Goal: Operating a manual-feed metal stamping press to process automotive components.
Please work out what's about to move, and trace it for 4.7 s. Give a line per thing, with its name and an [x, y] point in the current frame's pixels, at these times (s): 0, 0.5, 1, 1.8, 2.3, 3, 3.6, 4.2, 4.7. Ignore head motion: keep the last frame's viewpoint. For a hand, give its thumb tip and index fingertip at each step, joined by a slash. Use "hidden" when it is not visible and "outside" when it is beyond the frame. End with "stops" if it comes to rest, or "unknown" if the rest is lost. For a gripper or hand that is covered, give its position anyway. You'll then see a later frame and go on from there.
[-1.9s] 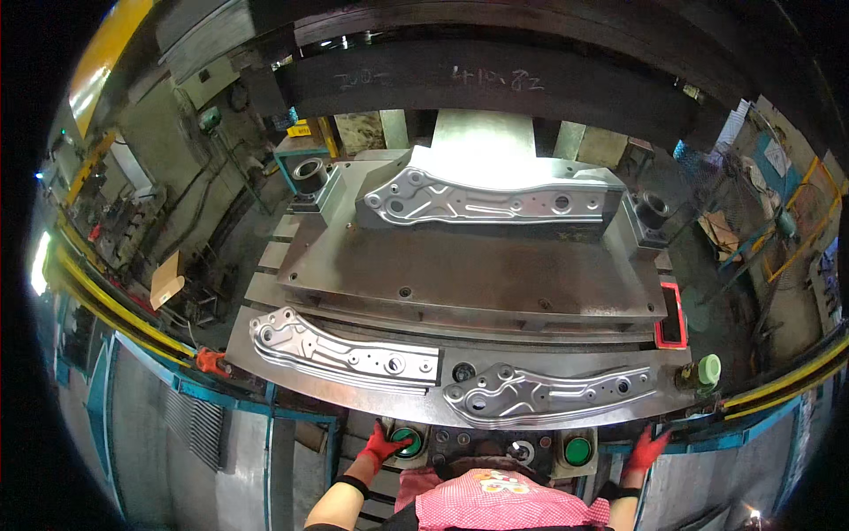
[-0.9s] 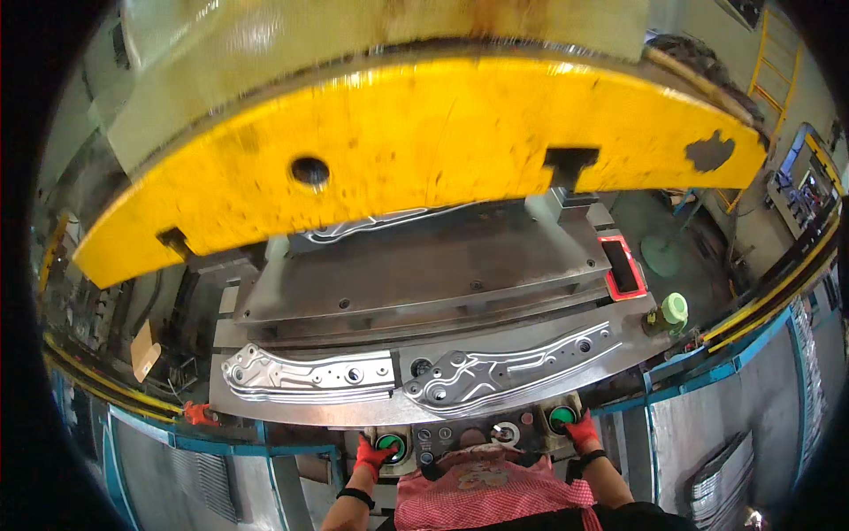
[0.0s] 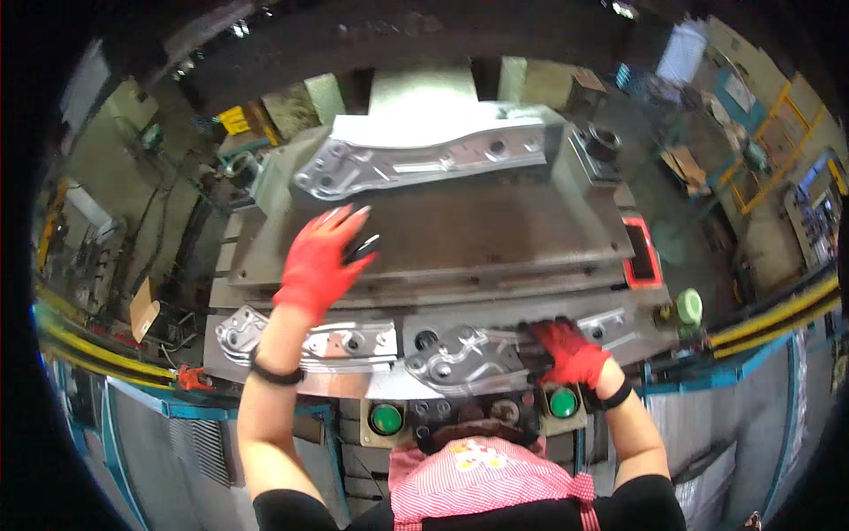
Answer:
stamped silver metal bracket: [417, 162] [405, 183] [302, 342] stops
stamped silver metal bracket: [517, 353] [512, 353] [514, 350] [407, 170] stops
left hand: [364, 257]/[361, 212] [380, 186]/[402, 161] [289, 339]/[301, 324] [304, 413]/[283, 393] [390, 422]/[356, 412] [393, 422]/[354, 403] [390, 421]/[353, 402] [277, 390]/[252, 373] [400, 160]/[411, 139]
right hand: [540, 383]/[531, 326] [541, 384]/[525, 326] [544, 377]/[522, 321] [421, 162]/[391, 135] [555, 274]/[593, 225] [556, 406]/[586, 389] [552, 405]/[585, 388] [599, 355]/[639, 326] [528, 386]/[507, 329]

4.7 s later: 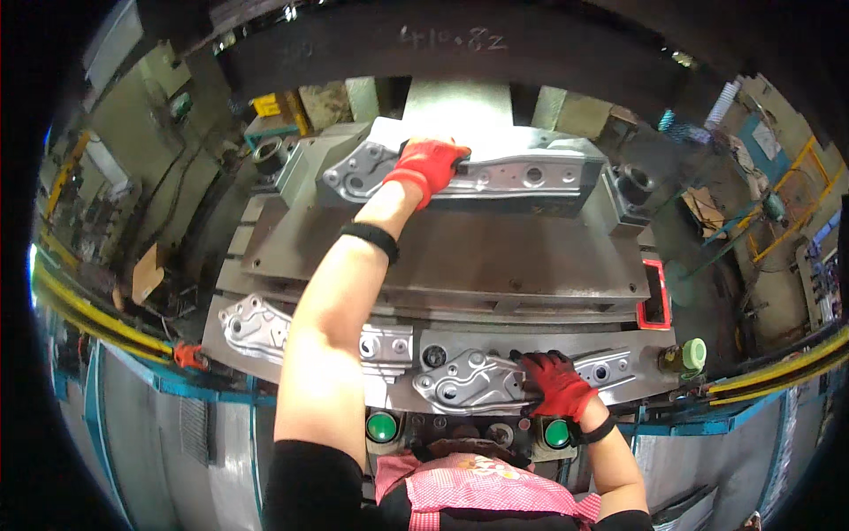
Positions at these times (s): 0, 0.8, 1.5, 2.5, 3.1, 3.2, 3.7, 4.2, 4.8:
stamped silver metal bracket: [454, 175] [324, 327] stops
stamped silver metal bracket: [525, 381] [536, 367] [462, 177] [463, 177] [463, 177] [463, 177] [463, 177] [463, 177] [321, 296]
left hand: [450, 170]/[464, 151] [312, 328]/[320, 301] [311, 424]/[294, 405] [387, 426]/[349, 401] [387, 424]/[351, 397] [384, 425]/[348, 399] [356, 413]/[325, 395] [443, 199]/[453, 160] [288, 286]/[309, 269]
right hand: [533, 414]/[524, 354] [550, 403]/[555, 342] [457, 197]/[439, 143] [551, 433]/[578, 420] [551, 435]/[583, 425] [549, 433]/[581, 422] [607, 420]/[633, 415] [535, 414]/[528, 358] [535, 419]/[531, 357]

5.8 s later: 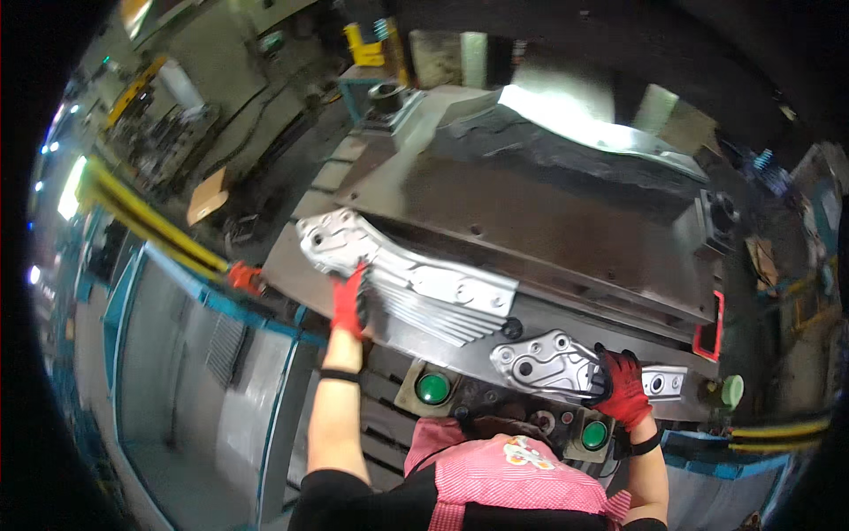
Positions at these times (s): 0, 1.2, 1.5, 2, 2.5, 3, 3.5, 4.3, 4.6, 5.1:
stamped silver metal bracket: [586, 373] [551, 158] [551, 158] [551, 158] [551, 158] [551, 158] [551, 158] [396, 257] [395, 268] [397, 267]
stamped silver metal bracket: hidden [580, 374] [580, 374] [580, 374] [580, 374] [580, 374] [576, 375] [581, 375] [618, 311] [556, 164]
left hand: [353, 272]/[330, 270] [416, 375]/[394, 362] [427, 388]/[394, 364] [429, 391]/[395, 359] [423, 387]/[394, 356] [390, 364]/[363, 337] [552, 182]/[568, 146] [381, 245]/[409, 233] [384, 271]/[388, 237] [363, 341]/[343, 314]
right hand: [589, 405]/[604, 350] [609, 244]/[640, 187] [657, 423]/[682, 428] [580, 437]/[608, 431] [579, 432]/[607, 426] [632, 423]/[654, 422] [585, 409]/[594, 355] [591, 405]/[602, 356] [626, 350]/[649, 296] [575, 159]/[558, 126]

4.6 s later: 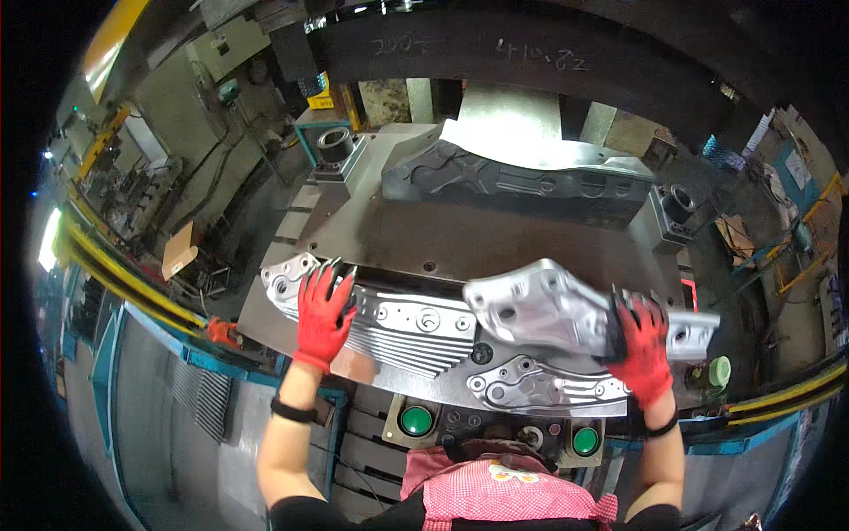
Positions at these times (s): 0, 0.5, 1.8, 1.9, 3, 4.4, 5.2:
stamped silver metal bracket: [590, 321] [513, 187] [502, 179] [502, 179] [502, 179] [373, 301] [367, 305]
stamped silver metal bracket: [565, 389] [565, 389] [565, 389] [565, 389] [565, 389] [587, 375] [519, 184]
left hand: [355, 311]/[355, 278] [344, 379]/[322, 355] [414, 422]/[381, 397] [413, 422]/[380, 397] [339, 337]/[300, 306] [343, 293]/[359, 267] [325, 397]/[306, 375]
right hand: [600, 359]/[615, 303] [528, 182]/[507, 152] [573, 445]/[606, 432] [572, 445]/[606, 431] [583, 423]/[614, 373] [590, 413]/[613, 361] [507, 209]/[497, 150]

